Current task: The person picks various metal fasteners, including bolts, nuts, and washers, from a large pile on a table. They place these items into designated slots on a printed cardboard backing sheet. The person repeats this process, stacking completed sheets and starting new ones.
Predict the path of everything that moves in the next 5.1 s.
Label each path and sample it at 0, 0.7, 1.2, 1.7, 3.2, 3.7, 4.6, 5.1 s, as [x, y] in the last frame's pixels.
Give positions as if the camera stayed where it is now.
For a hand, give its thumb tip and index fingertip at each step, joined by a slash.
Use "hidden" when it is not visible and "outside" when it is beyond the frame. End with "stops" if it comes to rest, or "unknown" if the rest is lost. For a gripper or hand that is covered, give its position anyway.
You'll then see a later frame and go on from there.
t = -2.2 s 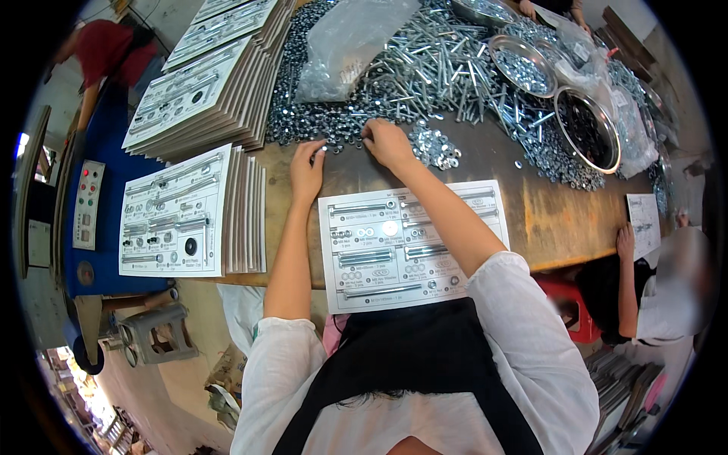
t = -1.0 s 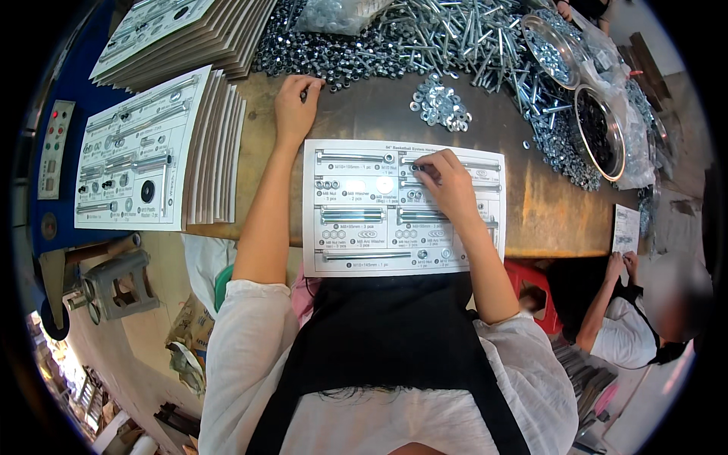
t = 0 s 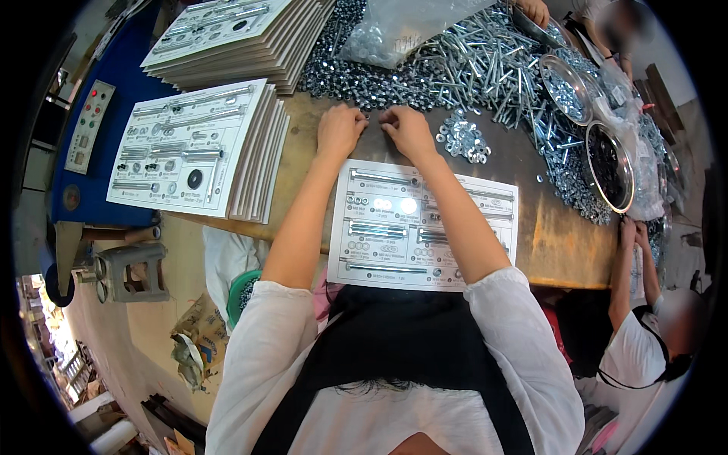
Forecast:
small steel nuts: [381, 123] [356, 123] [428, 251] stops
small steel nuts: [363, 121] [340, 124] [412, 247] [415, 252] [360, 245] hidden hidden hidden
left hand: [364, 123]/[358, 120] [338, 122]/[331, 119] [406, 259]/[413, 249] [413, 257]/[414, 250] [348, 251]/[348, 244] [409, 216]/[411, 207] [449, 151]/[445, 142] [468, 168]/[465, 156]
right hand: [382, 127]/[383, 122] [360, 131]/[362, 122] [429, 259]/[432, 250] [427, 258]/[428, 248] [363, 252]/[364, 243] [487, 155]/[486, 150] [470, 156]/[469, 148] [477, 167]/[476, 155]

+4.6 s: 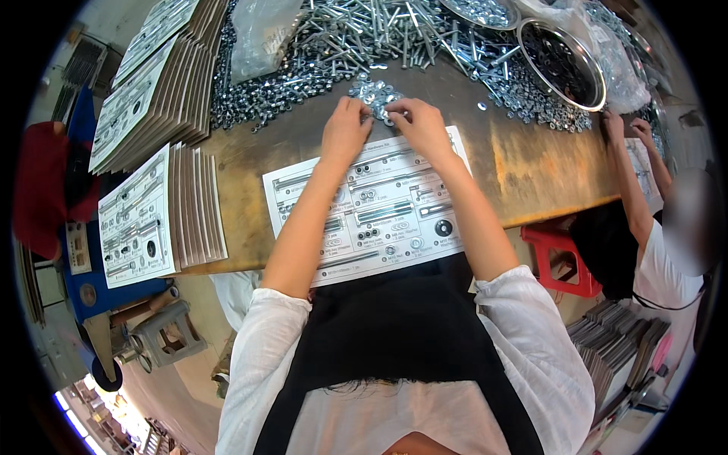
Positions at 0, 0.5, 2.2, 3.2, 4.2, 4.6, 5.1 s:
silver flat washers: [387, 115] [378, 128] [423, 141] hidden hidden hidden hidden
silver flat washers: hidden hidden hidden hidden [359, 128] [355, 131] [371, 163]
left hand: [371, 120]/[363, 112] [377, 133]/[370, 122] [423, 142]/[419, 130] [352, 131]/[346, 125] [348, 129]/[344, 129] [351, 135]/[347, 127] [367, 174]/[367, 159]
right hand: [393, 116]/[390, 108] [387, 128]/[385, 115] [487, 166]/[482, 160] [399, 125]/[400, 116] [369, 125]/[366, 122] [366, 127]/[360, 123] [378, 167]/[382, 151]

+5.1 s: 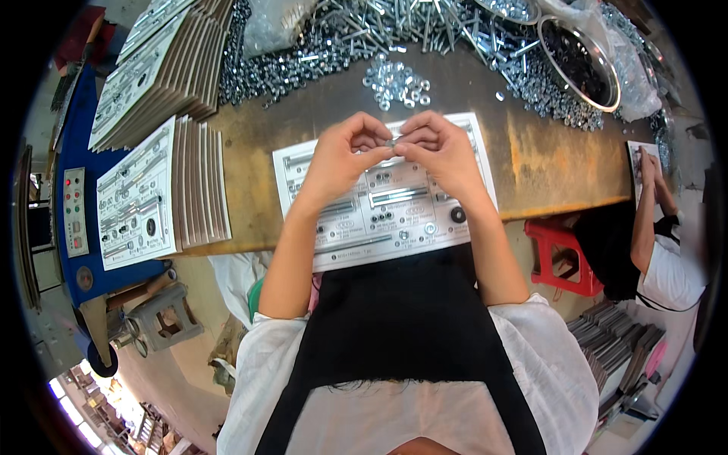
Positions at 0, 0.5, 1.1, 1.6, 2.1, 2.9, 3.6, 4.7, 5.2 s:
silver flat washers: [391, 142] [415, 207] stops
silver flat washers: hidden hidden hidden [389, 111] [388, 112] [388, 116] [354, 184] [348, 221] [347, 220]
left hand: [387, 153]/[387, 138] [416, 215]/[416, 201] [387, 110]/[379, 109] [381, 108]/[372, 104] [377, 100]/[370, 103] [383, 118]/[384, 113] [348, 197]/[345, 175] [346, 230]/[343, 217] [347, 229]/[343, 217]
right hand: [398, 147]/[403, 131] [449, 180]/[444, 167] [432, 104]/[432, 98] [396, 112]/[394, 107] [398, 112]/[397, 107] [394, 117]/[398, 112] [356, 186]/[368, 181] [474, 138]/[469, 132] [491, 142]/[486, 136]

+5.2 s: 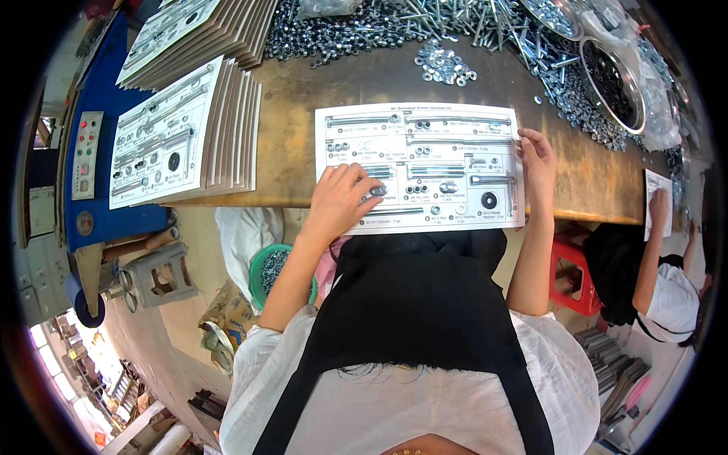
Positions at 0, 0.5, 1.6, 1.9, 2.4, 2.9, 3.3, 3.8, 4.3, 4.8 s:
printed cardboard backing sheet: [419, 168] [418, 168] [333, 86] [216, 88] [163, 132] [168, 134] [151, 136] stops
left hand: [378, 198]/[376, 186] [309, 181]/[305, 182] [195, 200]/[192, 159] [127, 176]/[128, 145] [107, 191]/[109, 168] [111, 185]/[113, 168] [91, 227]/[84, 216] [306, 54]/[306, 55] [299, 50]/[280, 46] [362, 52]/[328, 39]
right hand: [524, 139]/[520, 133] [522, 141]/[522, 134] [526, 27]/[504, 16] [320, 19]/[315, 14] [202, 95]/[199, 90] [210, 99]/[215, 98] [411, 98]/[404, 96] [517, 142]/[510, 133] [514, 157]/[509, 151] [518, 154]/[513, 149]

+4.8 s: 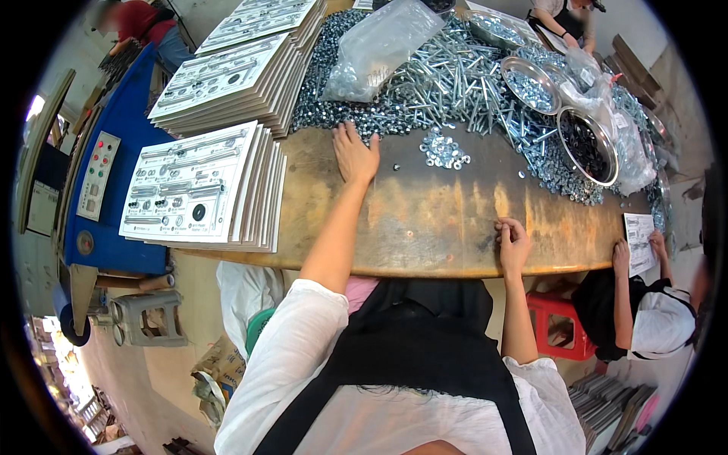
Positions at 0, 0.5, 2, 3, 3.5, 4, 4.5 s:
printed cardboard backing sheet: [639, 242] [639, 242] [557, 249] [432, 235] stops
left hand: [375, 136]/[346, 121] [378, 128]/[375, 125] [476, 294]/[478, 293] [339, 281]/[344, 286] [312, 249]/[314, 256] [319, 248]/[320, 250] [354, 234]/[355, 234]
right hand: [505, 224]/[501, 220] [502, 225]/[497, 221] [579, 283]/[576, 277] [447, 292]/[436, 284] [478, 228]/[477, 222] [483, 221]/[481, 212] [485, 126]/[503, 126]

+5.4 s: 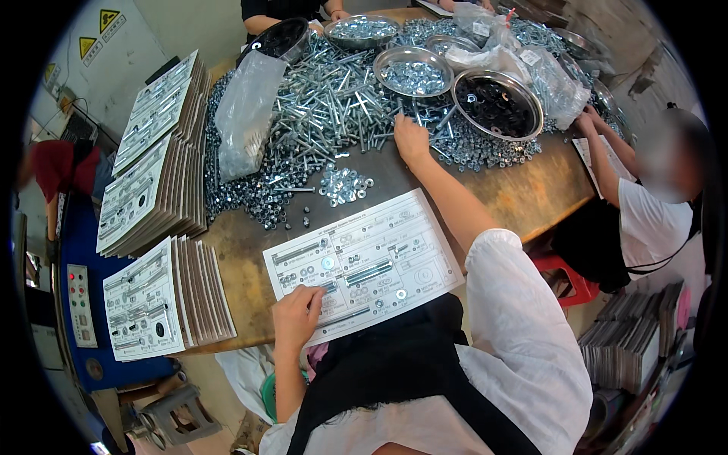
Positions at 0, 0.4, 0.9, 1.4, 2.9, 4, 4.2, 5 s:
long silver bolt: hidden [378, 151] [398, 239] [361, 221] [386, 237] stops
long silver bolt: hidden [375, 142] [375, 201] [405, 212] [409, 225] stops
long silver bolt: hidden hidden [377, 162] [377, 162] [371, 160] [398, 210] stops
long silver bolt: [299, 190] [299, 190] [299, 190] [299, 190] [300, 189] [363, 223] [368, 224] [371, 221]
left hand: [320, 295]/[320, 293] [316, 288]/[318, 277] [363, 240]/[386, 216] [357, 227]/[352, 225] [299, 191]/[298, 187] [351, 234]/[357, 227] [351, 230]/[354, 219] [353, 240]/[355, 225]
right hand: [400, 128]/[402, 123] [380, 157]/[386, 151] [376, 224]/[369, 238] [403, 200]/[388, 198] [384, 158]/[381, 153] [402, 212]/[398, 210] [410, 191]/[400, 186] [410, 143]/[407, 133]

